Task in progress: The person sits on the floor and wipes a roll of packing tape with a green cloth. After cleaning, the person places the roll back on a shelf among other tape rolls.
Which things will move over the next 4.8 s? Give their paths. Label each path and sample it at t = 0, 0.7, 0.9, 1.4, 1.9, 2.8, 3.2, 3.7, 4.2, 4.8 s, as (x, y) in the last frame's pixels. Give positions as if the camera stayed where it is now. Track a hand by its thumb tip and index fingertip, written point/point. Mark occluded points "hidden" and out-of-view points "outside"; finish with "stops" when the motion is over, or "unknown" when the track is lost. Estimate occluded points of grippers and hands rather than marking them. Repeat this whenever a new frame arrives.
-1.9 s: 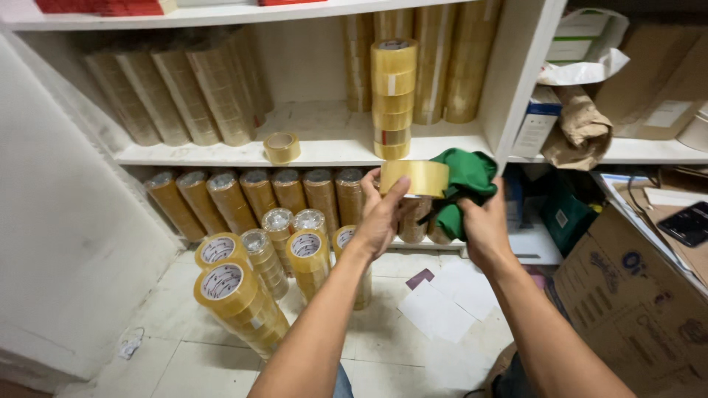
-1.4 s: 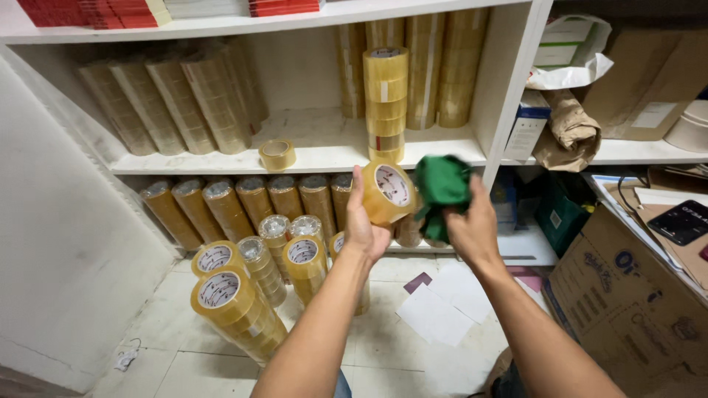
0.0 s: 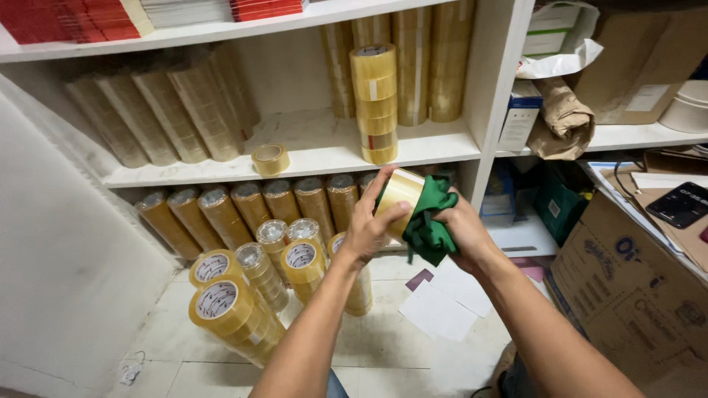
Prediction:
green cloth: (429, 219) (426, 210) (430, 207) (438, 204) (428, 206) (437, 157) (438, 154) stops
clear yellowish tape roll: (399, 199) (402, 192) (401, 192) (407, 173) (398, 175) (370, 54) (378, 46) stops
left hand: (411, 208)/(397, 166) (386, 180)/(391, 181) (403, 182)/(400, 171) (407, 192)/(386, 170) (401, 178)/(381, 169) (385, 68)/(350, 42) (394, 62)/(351, 37) (399, 62)/(348, 48) (404, 88)/(345, 71) (393, 99)/(361, 97)
right hand: (424, 218)/(422, 193) (441, 221)/(425, 180) (431, 208)/(436, 182) (438, 199)/(432, 196) (422, 199)/(421, 192) (440, 172)/(444, 157) (441, 169)/(444, 155) stops

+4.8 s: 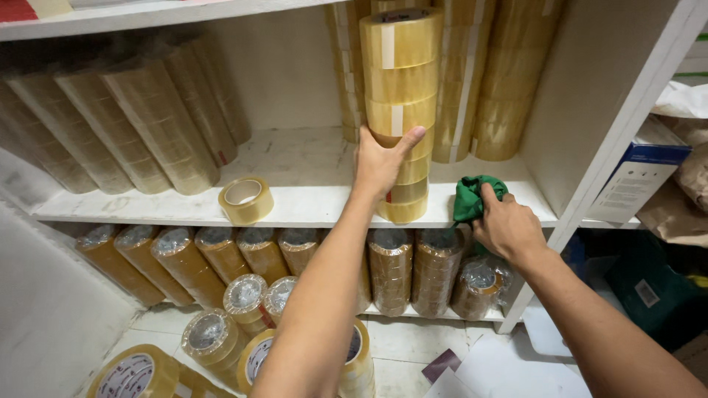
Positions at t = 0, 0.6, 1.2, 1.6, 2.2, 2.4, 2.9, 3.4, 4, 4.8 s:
left hand: (424, 129)/(375, 121) (430, 170)/(366, 148) (423, 158)/(371, 145) (434, 183)/(367, 152) (428, 177)/(372, 157) (427, 176)/(374, 158) (428, 182)/(369, 156) (426, 185)/(370, 158) (433, 99)/(347, 57) (430, 96)/(354, 67)

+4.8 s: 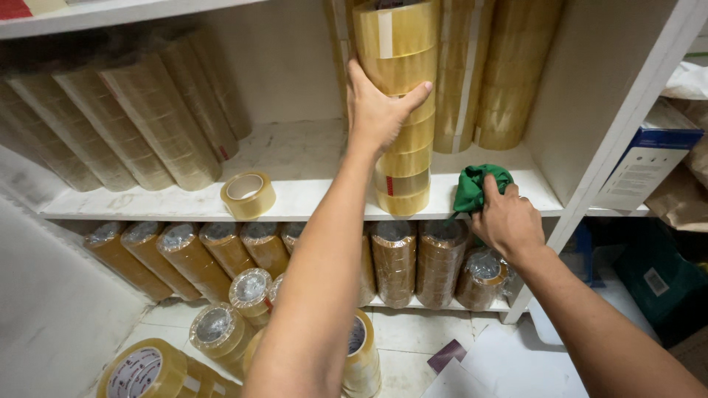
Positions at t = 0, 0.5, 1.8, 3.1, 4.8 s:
green cloth: (479, 186) (480, 187) (491, 191) (491, 196) hidden
clear yellowish tape roll: (396, 29) (401, 29) (343, 29) (348, 18) hidden
stack of yellowish tape rolls with a red tab: (403, 142) (402, 139) (342, 126) (341, 90) (273, 69)
left hand: (429, 85)/(351, 57) (430, 193)/(371, 171) (381, 179)/(329, 158) (372, 145)/(334, 122) (334, 127)/(301, 116)
right hand: (477, 212)/(490, 185) (482, 215)/(491, 186) (488, 218)/(506, 203) (484, 221)/(509, 201) unknown

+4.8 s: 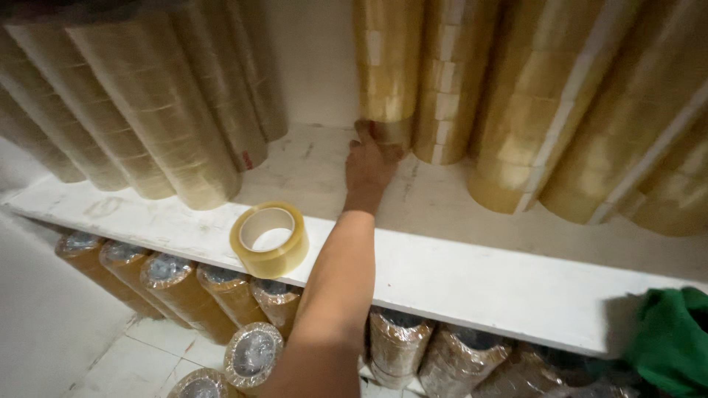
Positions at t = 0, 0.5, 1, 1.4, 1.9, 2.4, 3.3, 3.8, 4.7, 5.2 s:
green cloth: hidden hidden (687, 348) outside outside outside outside outside outside outside
left hand: (400, 146)/(358, 124) (391, 149)/(363, 121) (395, 172)/(375, 145) (464, 262)/(446, 243) outside/(545, 359) outside outside outside outside outside

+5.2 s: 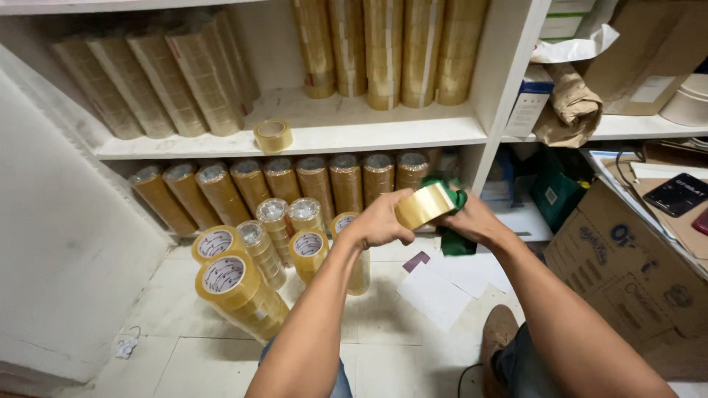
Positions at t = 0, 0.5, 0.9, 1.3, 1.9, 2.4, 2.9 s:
green cloth: (451, 216) (423, 183) (412, 190) (409, 194) (409, 186) (410, 187) (432, 189)
clear yellowish tape roll: (425, 206) (401, 197) hidden hidden hidden hidden (406, 197)
left hand: (410, 240)/(421, 206) (409, 221)/(401, 200) (401, 214)/(394, 190) (396, 218)/(397, 198) (413, 228)/(405, 198) (406, 221)/(400, 194) (410, 219)/(402, 190)
right hand: (426, 218)/(428, 187) (424, 220)/(415, 181) (413, 224)/(403, 178) (413, 227)/(397, 185) (415, 216)/(398, 182) (416, 222)/(405, 171) (415, 214)/(433, 167)

